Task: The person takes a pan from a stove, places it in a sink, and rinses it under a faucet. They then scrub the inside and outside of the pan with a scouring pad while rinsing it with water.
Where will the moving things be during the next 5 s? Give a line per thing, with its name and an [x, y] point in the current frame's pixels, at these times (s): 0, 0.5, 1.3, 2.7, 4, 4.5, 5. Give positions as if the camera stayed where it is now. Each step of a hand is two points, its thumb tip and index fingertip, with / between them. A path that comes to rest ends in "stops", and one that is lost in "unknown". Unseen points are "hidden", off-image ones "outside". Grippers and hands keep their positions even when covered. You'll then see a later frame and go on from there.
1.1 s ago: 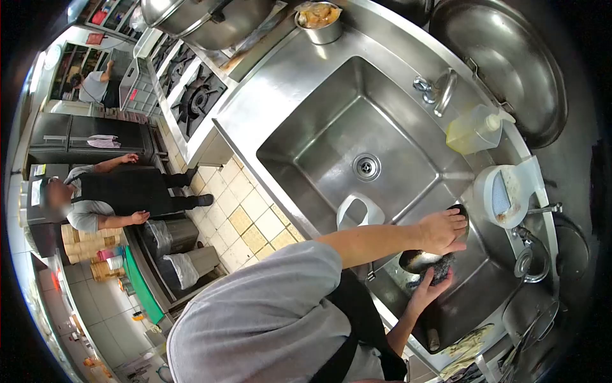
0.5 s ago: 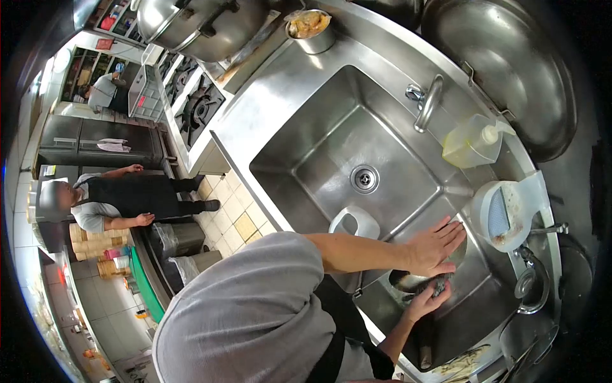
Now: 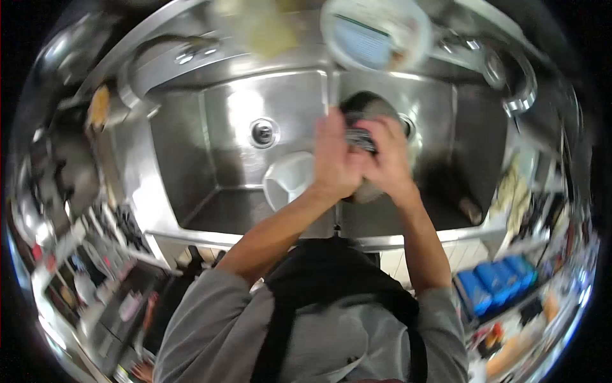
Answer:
metal frying pan with black handle: [371, 146] [379, 151] [376, 140] [397, 134] [395, 134] [390, 137] [389, 134]
steel wool scouring pad: [360, 139] [351, 106] [407, 138] [406, 125] [405, 117] [391, 162] [397, 149]
left hand: [364, 152]/[334, 116] [354, 148]/[329, 113] [361, 118]/[349, 93] [384, 137]/[394, 102] [385, 125]/[379, 94] [376, 121]/[378, 91] [375, 119]/[383, 93]
right hand: [360, 150]/[361, 125] [363, 114]/[363, 97] [404, 144]/[409, 134] [412, 127]/[412, 122] [404, 127]/[408, 115] [393, 174]/[396, 163] [397, 157]/[401, 149]

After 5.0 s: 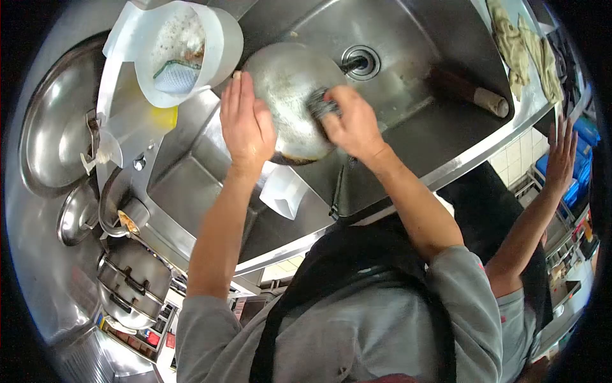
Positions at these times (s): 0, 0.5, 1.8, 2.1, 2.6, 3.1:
metal frying pan with black handle: [292, 102] [299, 94] [298, 92] [297, 92] [297, 98] [304, 104]
steel wool scouring pad: [322, 103] [282, 32] [362, 121] [360, 107] [361, 131] [297, 130]
left hand: [260, 105]/[248, 77] [275, 105]/[251, 78] [282, 108]/[249, 77] stops
right hand: [327, 113]/[330, 99] [288, 33]/[290, 25] [362, 104]/[361, 106] [362, 92]/[357, 94] [364, 109]/[358, 114] [300, 148]/[307, 127]

